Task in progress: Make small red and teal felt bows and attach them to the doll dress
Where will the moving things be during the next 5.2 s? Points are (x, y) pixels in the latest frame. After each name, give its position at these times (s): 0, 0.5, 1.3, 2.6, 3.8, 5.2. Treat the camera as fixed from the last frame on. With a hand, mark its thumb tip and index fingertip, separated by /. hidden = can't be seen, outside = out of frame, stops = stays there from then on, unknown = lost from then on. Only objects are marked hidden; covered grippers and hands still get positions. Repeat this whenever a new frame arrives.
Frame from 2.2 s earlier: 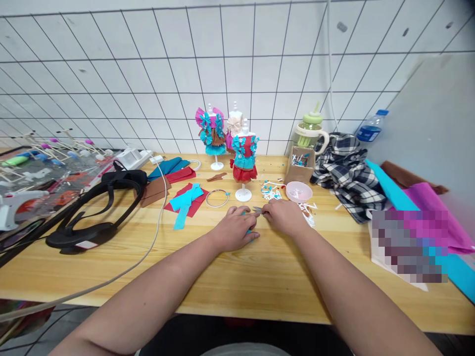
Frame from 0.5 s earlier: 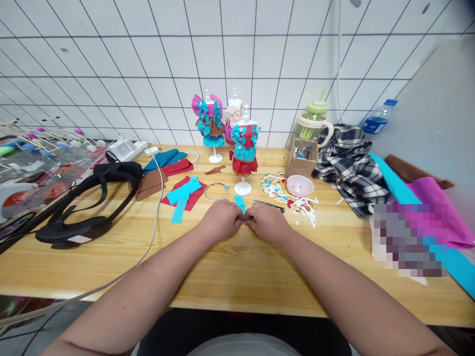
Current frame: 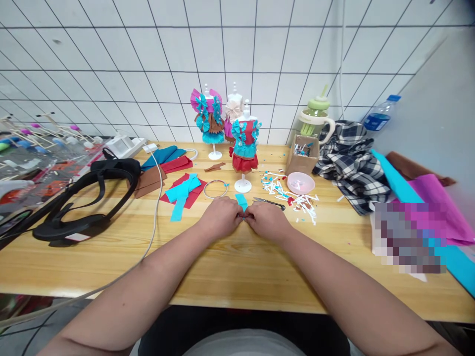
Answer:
small teal felt strip: (242, 203) (244, 203) (247, 203) (243, 206) (244, 208) (245, 214)

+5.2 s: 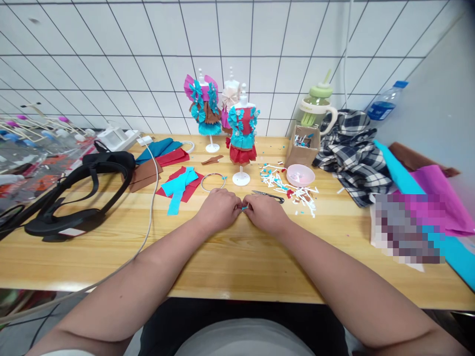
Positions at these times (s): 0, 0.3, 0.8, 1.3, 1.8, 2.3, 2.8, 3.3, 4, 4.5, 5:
small teal felt strip: (243, 208) (243, 208) (243, 208) (243, 209) (242, 208) (242, 204) (238, 196) (237, 194) (240, 191) stops
small black thread snips: (269, 196) (269, 196) (269, 196) (269, 196) (269, 196) (265, 195) (262, 195) (258, 194) (263, 198) hidden hidden
left hand: (240, 208)/(238, 210) (240, 208)/(238, 210) (240, 208)/(238, 210) (240, 208)/(239, 209) (245, 212)/(244, 204) (242, 206)/(244, 204) (235, 196)/(236, 198) (234, 197)/(233, 199) (239, 194)/(237, 197) (242, 192)/(240, 194) (241, 192)/(239, 194)
right hand: (246, 208)/(245, 208) (247, 208)/(243, 210) (247, 207)/(245, 209) (247, 208)/(245, 209) (248, 209)/(249, 211) (249, 206)/(248, 208) (266, 189)/(265, 190) (264, 196)/(261, 195) (264, 187)/(262, 188) (243, 192)/(245, 194) (241, 193)/(244, 196)

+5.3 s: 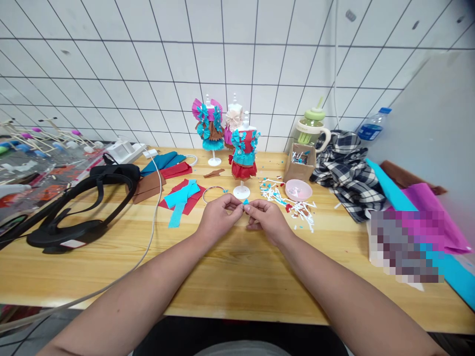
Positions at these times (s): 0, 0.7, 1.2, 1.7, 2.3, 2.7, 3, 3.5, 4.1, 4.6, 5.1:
small teal felt strip: (246, 203) (248, 201) (245, 199) (246, 210) (250, 228) (253, 229) (249, 218) stops
left hand: (242, 206)/(241, 208) (248, 205)/(245, 206) (245, 202)/(242, 202) (243, 207)/(244, 209) (248, 227)/(251, 229) (246, 225)/(255, 228) (243, 220)/(247, 219) stops
right hand: (243, 206)/(246, 209) (246, 203)/(249, 206) (244, 209)/(244, 206) (249, 212)/(249, 213) (253, 221)/(250, 222) (253, 223)/(252, 225) (253, 204)/(251, 211) (246, 213)/(249, 218) (248, 218)/(249, 216) (248, 213)/(248, 214) (251, 214)/(248, 214)

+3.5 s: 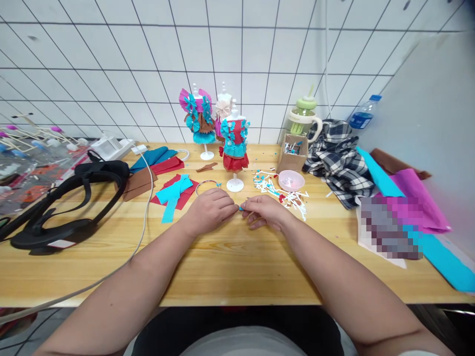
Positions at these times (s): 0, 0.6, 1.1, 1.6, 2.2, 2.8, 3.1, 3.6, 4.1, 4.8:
small teal felt strip: (240, 209) (241, 210) (243, 210) (239, 209) (235, 193) (239, 193) (239, 195) (241, 193) (242, 196) (237, 203)
left hand: (236, 211)/(236, 211) (238, 212)/(238, 211) (237, 211)/(238, 211) (237, 210)/(237, 211) (232, 196)/(230, 199) (238, 195)/(238, 198) (238, 196)/(239, 202) (241, 199)/(239, 200) (239, 203)/(240, 207) (236, 204)/(238, 202)
right hand: (238, 206)/(242, 210) (241, 210)/(242, 208) (241, 205)/(241, 206) (243, 206)/(240, 206) (242, 194)/(240, 199) (239, 195)/(241, 199) (237, 197)/(240, 196) (239, 195)/(241, 195) (240, 199)/(240, 198) (240, 202)/(241, 201)

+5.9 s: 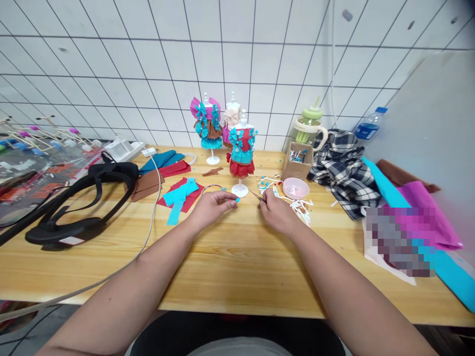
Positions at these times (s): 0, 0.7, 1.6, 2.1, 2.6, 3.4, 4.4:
small black thread snips: (259, 198) (243, 203) (242, 206) (243, 205) (252, 199) (256, 202) (253, 198)
left hand: (239, 203)/(237, 201) (239, 201)/(237, 202) (240, 207)/(239, 207) (242, 206)/(240, 206) (240, 200)/(241, 198) (244, 208)/(241, 211) (239, 203)/(239, 204)
right hand: (262, 204)/(261, 202) (246, 206)/(248, 212) (243, 207)/(247, 215) (243, 207)/(247, 213) (243, 202)/(243, 206) (245, 209)/(246, 207) (251, 199)/(250, 204)

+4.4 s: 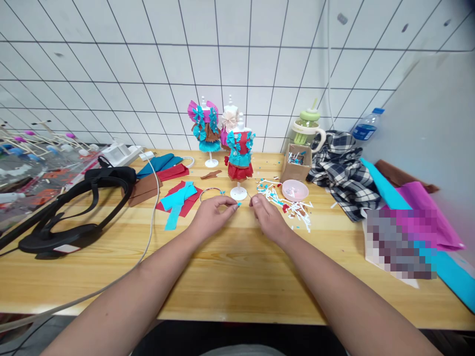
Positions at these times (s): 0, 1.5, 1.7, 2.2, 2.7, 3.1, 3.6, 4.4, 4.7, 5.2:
small teal felt strip: (239, 205) (236, 205) (234, 201) (242, 212) (242, 219) (243, 209) stops
small black thread snips: (252, 202) (240, 207) (245, 207) hidden hidden hidden hidden hidden hidden hidden
left hand: (238, 206)/(238, 208) (239, 207)/(238, 208) (236, 203)/(236, 200) (240, 213)/(237, 203) (241, 221)/(245, 200) (243, 211)/(237, 209) (242, 212)/(239, 214) stops
right hand: (250, 203)/(250, 208) (240, 209)/(244, 221) (247, 208)/(251, 216) (248, 209)/(245, 211) (244, 223)/(243, 222) (246, 212)/(245, 211) stops

